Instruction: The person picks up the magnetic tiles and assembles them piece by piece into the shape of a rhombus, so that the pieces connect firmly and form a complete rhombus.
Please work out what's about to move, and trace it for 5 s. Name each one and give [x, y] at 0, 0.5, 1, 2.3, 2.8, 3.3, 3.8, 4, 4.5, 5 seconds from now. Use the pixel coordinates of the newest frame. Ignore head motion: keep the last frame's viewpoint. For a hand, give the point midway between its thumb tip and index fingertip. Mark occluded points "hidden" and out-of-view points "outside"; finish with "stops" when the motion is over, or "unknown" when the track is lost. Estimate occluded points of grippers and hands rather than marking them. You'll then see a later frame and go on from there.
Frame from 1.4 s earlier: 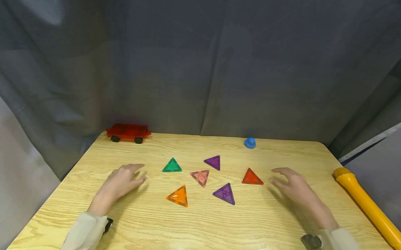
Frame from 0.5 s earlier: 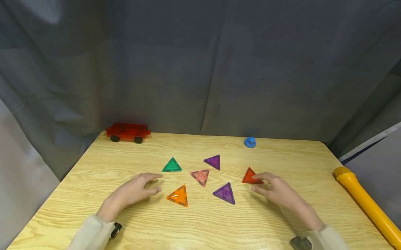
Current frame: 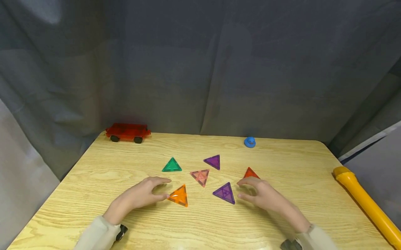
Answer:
orange triangular magnetic tile: [179, 197] [179, 197] [179, 197] [180, 196] [182, 200] [184, 205] [186, 212] stops
purple triangular magnetic tile: [226, 193] [226, 193] [225, 193] [224, 196] [222, 199] [222, 204] [221, 210] stops
left hand: [177, 186] [179, 186] [182, 188] [184, 198] [184, 201] [186, 209] [187, 215] [187, 217] [190, 211] [195, 207]
right hand: [242, 188] [229, 191] [223, 193] [226, 195] [225, 198] [225, 204] [223, 209] [223, 212] [223, 209] [225, 208]

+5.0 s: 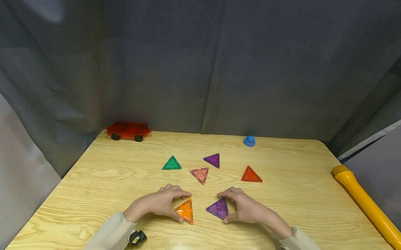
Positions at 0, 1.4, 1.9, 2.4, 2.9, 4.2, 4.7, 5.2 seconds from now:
orange triangular magnetic tile: [185, 212] [191, 212] [192, 212] [195, 211] [196, 212] [187, 226] stops
purple triangular magnetic tile: [219, 209] [215, 208] [213, 206] [210, 209] [210, 212] [203, 228] stops
left hand: [195, 205] [200, 208] [201, 207] [204, 206] [204, 208] [195, 221] stops
right hand: [225, 206] [222, 198] [219, 200] [216, 204] [214, 209] [208, 224] [206, 224] [205, 222]

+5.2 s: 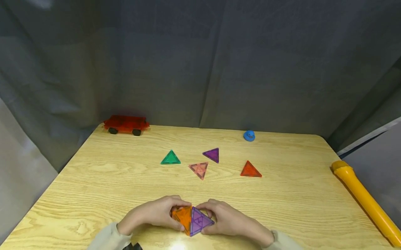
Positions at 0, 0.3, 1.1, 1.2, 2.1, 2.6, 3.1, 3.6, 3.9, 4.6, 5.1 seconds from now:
green triangular magnetic tile: [171, 159] [171, 159] [171, 159] [171, 159] [171, 159] [171, 159] [172, 161] [174, 167] [176, 172] [183, 182] [188, 187]
right hand: [204, 217] [204, 218] [201, 197] [200, 192] [186, 170] [182, 168] [183, 172] [185, 180] [188, 185] [196, 196] [201, 201]

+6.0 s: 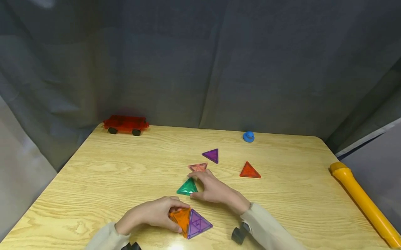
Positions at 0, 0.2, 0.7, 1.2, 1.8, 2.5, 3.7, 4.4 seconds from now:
orange triangular magnetic tile: [183, 219] [183, 220] [183, 219] [183, 218] [184, 215] [184, 214] [191, 198] [193, 200]
purple triangular magnetic tile: [197, 224] [197, 224] [197, 224] [197, 223] [198, 220] [198, 218] [200, 205] [200, 207]
green triangular magnetic tile: [189, 188] [189, 188] [190, 190] [198, 192] [205, 192] [208, 203] [206, 194] [204, 195]
left hand: [192, 216] [193, 216] [192, 216] [193, 215] [193, 212] [193, 211] [198, 195] [203, 197]
right hand: [195, 183] [195, 183] [196, 186] [203, 188] [210, 186] [213, 197] [210, 192] [207, 196]

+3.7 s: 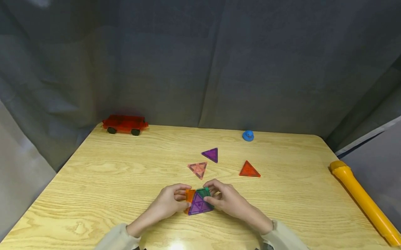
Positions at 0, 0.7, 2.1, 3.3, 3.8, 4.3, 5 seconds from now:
orange triangular magnetic tile: [190, 197] [192, 199] [191, 202] [182, 198] [175, 191] [174, 189] [173, 188]
purple triangular magnetic tile: [199, 205] [199, 207] [198, 207] [191, 199] [184, 192] stops
green triangular magnetic tile: [206, 194] [203, 195] [201, 196] [191, 190] [184, 183] [182, 181] [182, 180]
left hand: [198, 194] [202, 197] [204, 197] [197, 192] [190, 185] stops
right hand: [209, 192] [206, 196] [209, 198] [213, 188] [212, 186] [207, 182] [210, 189]

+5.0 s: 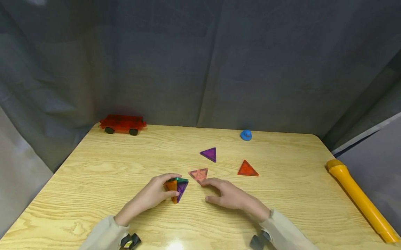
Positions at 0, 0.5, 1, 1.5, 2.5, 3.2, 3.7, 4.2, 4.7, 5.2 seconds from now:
pink triangular magnetic tile: [200, 175] [201, 184] [207, 194] [209, 198] [210, 200] [210, 200] [210, 200] [210, 202] [209, 206] [209, 208]
red triangular magnetic tile: [247, 169] [247, 169] [247, 169] [247, 169] [247, 169] [247, 169] [246, 169] [245, 173] [243, 179] [242, 183]
left hand: [187, 182] [187, 183] [187, 183] [187, 182] [188, 179] [216, 200] [218, 210] [216, 213] [215, 218] [214, 210]
right hand: [209, 189] [211, 198] [217, 208] [219, 214] [230, 199] [249, 181] [250, 180] [249, 181] [249, 187] [249, 189]

